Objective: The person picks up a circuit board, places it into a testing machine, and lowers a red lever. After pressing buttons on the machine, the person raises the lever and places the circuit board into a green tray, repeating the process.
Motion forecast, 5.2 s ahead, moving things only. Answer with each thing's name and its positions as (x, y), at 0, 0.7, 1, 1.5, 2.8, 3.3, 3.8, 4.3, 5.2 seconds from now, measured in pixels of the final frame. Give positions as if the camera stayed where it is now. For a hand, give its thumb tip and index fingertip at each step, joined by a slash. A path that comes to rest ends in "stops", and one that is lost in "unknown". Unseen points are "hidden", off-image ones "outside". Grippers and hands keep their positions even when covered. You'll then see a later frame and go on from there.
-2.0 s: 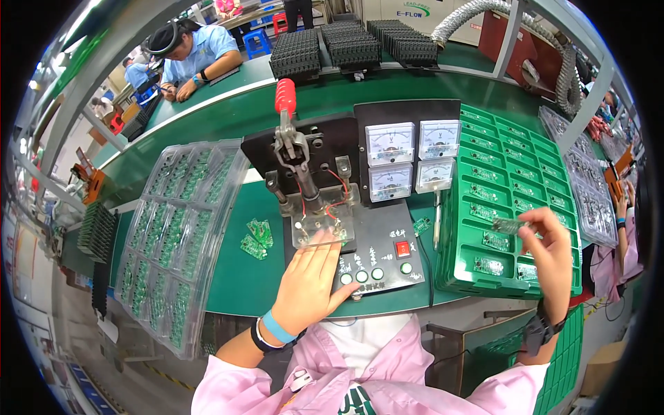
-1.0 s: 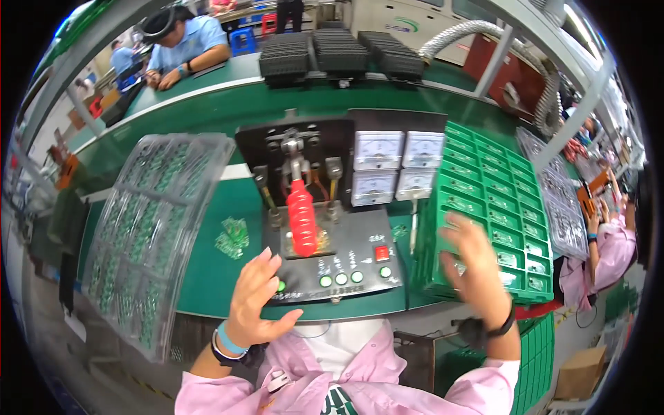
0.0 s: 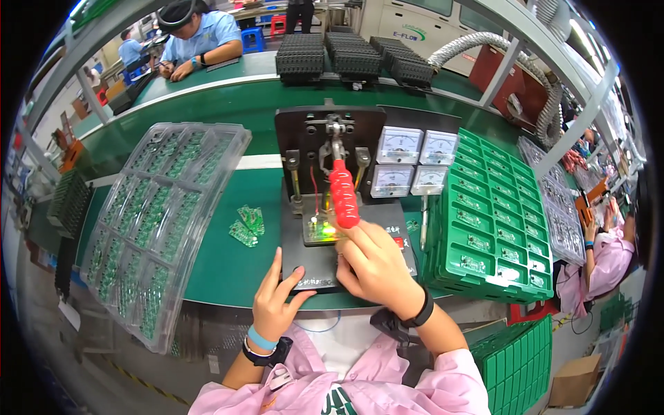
red clamp lever: (343, 195) (334, 82) (334, 82) (334, 82) (334, 82) (334, 82) (334, 82) (334, 82) (330, 53)
small green circuit board: (323, 231) (323, 231) (323, 231) (355, 235) (521, 175) (513, 165) (520, 168) (528, 172) (528, 172)
small green circuit board: (243, 234) (243, 234) (249, 239) (314, 252) (336, 224) stops
left hand: (313, 293)/(301, 269) (301, 295)/(296, 275) (244, 246)/(248, 238) (293, 266)/(306, 249) (355, 226)/(359, 154) (314, 282)/(317, 246) (309, 269)/(288, 238) (299, 268)/(288, 237) (300, 261)/(295, 236)
right hand: (345, 266)/(343, 252) (360, 139)/(361, 99) (357, 233)/(353, 221) (360, 234)/(365, 221) (522, 171)/(520, 167) (508, 168)/(510, 161) (498, 176)/(501, 159) (351, 299)/(351, 276) (311, 134)/(311, 94)

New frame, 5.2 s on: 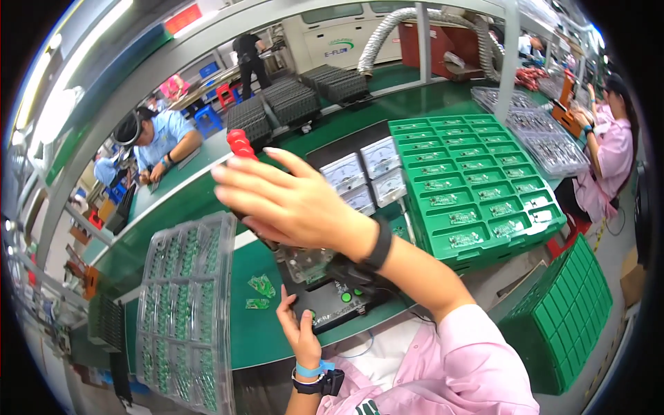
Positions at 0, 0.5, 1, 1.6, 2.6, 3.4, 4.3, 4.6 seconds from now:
red clamp lever: (241, 145) (264, 165) stops
green compartment tray: (571, 309) (571, 309) (578, 291) (596, 152) (488, 183) (470, 175) (458, 254) (458, 254)
small green circuit board: (315, 275) (315, 275) (315, 275) (315, 275) (315, 275) (315, 275) (336, 282) (337, 267)
small green circuit board: (257, 303) (257, 303) (257, 303) (257, 303) (257, 303) (257, 303) (273, 311) (263, 308)
left hand: (308, 313)/(294, 295) (306, 296)/(302, 281) (300, 297)/(299, 285) (302, 301)/(300, 291) (305, 310)/(302, 300) (310, 312)/(306, 301) (262, 324)/(263, 316) (269, 331)/(271, 321)
right hand: (251, 228)/(232, 206) (536, 298)/(550, 290) (554, 299)/(558, 304) unknown

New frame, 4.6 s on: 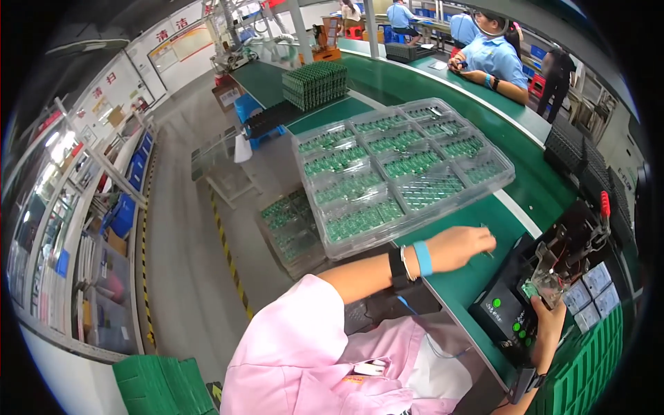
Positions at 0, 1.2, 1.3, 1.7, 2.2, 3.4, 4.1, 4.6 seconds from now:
small green circuit board: (532, 292) hidden hidden hidden hidden hidden (566, 395) (566, 395)
small green circuit board: (488, 241) hidden hidden hidden hidden (540, 291) stops
left hand: (477, 254)/(488, 253) (512, 343)/(539, 302) (513, 345)/(540, 302) (511, 344)/(538, 305) (510, 348)/(536, 306) (621, 241)/(612, 206) (612, 213)/(600, 216) (608, 203)/(598, 209)

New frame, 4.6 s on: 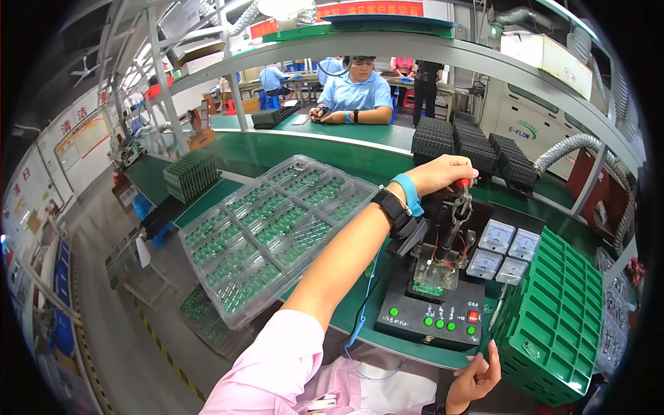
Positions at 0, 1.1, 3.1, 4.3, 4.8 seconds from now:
red clamp lever: (463, 182) (463, 185) (461, 183) hidden (437, 172)
right hand: (476, 362)/(490, 353) (479, 362)/(477, 368) unknown

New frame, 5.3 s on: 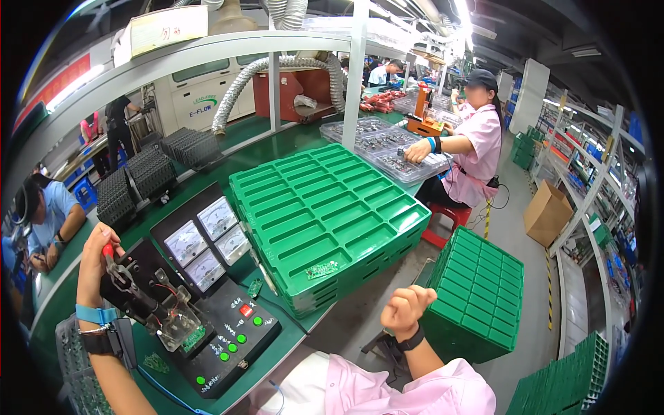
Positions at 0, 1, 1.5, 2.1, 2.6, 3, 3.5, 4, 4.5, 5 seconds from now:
red clamp lever: (108, 250) (108, 252) (108, 249) (147, 333) (161, 338) stops
small green circuit board: (193, 338) (193, 338) (193, 338) (193, 338) (193, 338) (193, 338) (193, 338) (193, 338) (206, 341) (310, 268)
small green circuit board: (157, 363) (157, 363) (157, 363) (157, 363) (157, 363) (157, 363) (157, 363) (162, 379) (173, 368) (191, 353)
left hand: (105, 227)/(111, 242) (104, 229)/(112, 243) (104, 225)/(112, 241) (186, 366)/(196, 350) (194, 405)/(178, 389) (210, 397)/(173, 356) (211, 399)/(171, 358) (161, 393)/(150, 377) (161, 386)/(160, 378) (212, 370)/(201, 348)
right hand: (397, 300)/(394, 301) (454, 267)/(468, 261) (452, 267)/(467, 262) (425, 277)/(423, 272) (264, 380)/(242, 371) (262, 378)/(239, 370) (224, 382)/(206, 377) (205, 321)/(198, 311) (211, 341)/(210, 328) (318, 253)/(315, 242)

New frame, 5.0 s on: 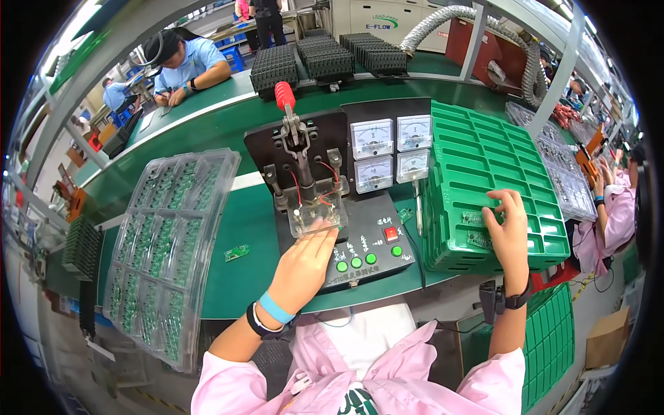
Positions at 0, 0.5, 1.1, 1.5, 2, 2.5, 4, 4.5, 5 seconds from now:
red clamp lever: (284, 96) (288, 90) (313, 194) (313, 194) (315, 198) (310, 171) (285, 95) stops
small green circuit board: (320, 228) (322, 232) (322, 232) (322, 232) hidden hidden (418, 213) (479, 201) (484, 198)
small green circuit board: (237, 252) (237, 252) (237, 252) (237, 252) (237, 252) (237, 252) (234, 264) (331, 239) (330, 238)
left hand: (327, 254)/(333, 230) (344, 285)/(333, 247) (323, 291)/(319, 273) (318, 290)/(317, 275) (322, 291)/(319, 278) (322, 292)/(320, 277) (241, 270)/(237, 248) (313, 253)/(328, 233) (316, 257)/(329, 234)
right hand: (486, 210)/(489, 199) (282, 130)/(295, 96) (365, 291)/(363, 270) (355, 289)/(348, 265) (311, 267)/(298, 232) (293, 218)/(267, 201) (439, 217)/(444, 205) (488, 188)/(491, 184) (387, 185)/(389, 174)

